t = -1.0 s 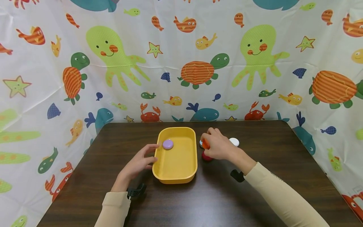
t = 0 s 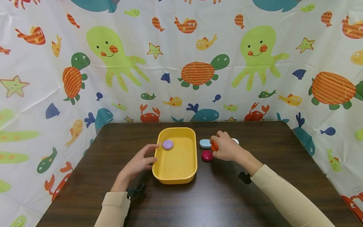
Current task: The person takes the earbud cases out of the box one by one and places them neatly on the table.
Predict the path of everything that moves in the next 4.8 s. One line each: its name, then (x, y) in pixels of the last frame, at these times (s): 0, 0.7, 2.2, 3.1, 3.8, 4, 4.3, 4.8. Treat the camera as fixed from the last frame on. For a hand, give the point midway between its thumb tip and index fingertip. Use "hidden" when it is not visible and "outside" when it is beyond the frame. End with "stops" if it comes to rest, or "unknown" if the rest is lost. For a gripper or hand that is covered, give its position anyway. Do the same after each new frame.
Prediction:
round orange earbud case: (215, 146) (218, 148) (219, 154) stops
right hand: (200, 148) (205, 150) (206, 155) (204, 148) (198, 144) (196, 144) (192, 142) (186, 138)

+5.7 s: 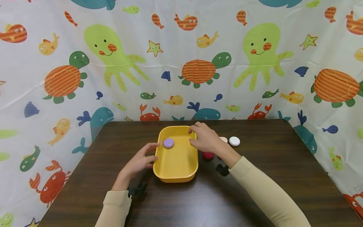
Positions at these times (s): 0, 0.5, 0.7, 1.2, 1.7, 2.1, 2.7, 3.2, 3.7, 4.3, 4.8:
right hand: (178, 137) (172, 134) (170, 133) (164, 132) (159, 132) (156, 133) (154, 136) (153, 139) (153, 143) (154, 147) (156, 150)

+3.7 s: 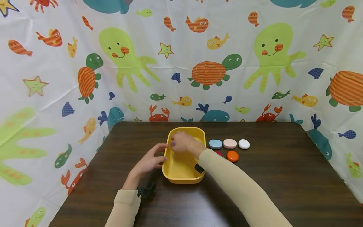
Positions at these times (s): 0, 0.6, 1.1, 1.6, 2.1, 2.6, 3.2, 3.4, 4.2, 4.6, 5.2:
round lavender earbud case: (175, 144) hidden hidden hidden hidden (175, 146) (179, 147) (180, 147) (191, 148) (196, 148) (207, 146)
right hand: (162, 143) (163, 147) (164, 150) (161, 150) (162, 148) (163, 148) (166, 148) (167, 149) (177, 150) (183, 148) (192, 146)

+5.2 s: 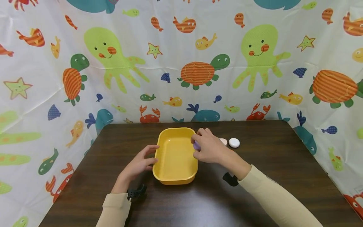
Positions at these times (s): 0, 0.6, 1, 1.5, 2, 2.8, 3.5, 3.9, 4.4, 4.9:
round lavender earbud case: (197, 146) (209, 145) (217, 144) (226, 144) (232, 145) (236, 150) (235, 152) stops
right hand: (182, 147) (194, 147) (202, 146) (211, 144) (217, 146) (221, 151) (220, 153) (219, 154) (222, 152) (226, 151)

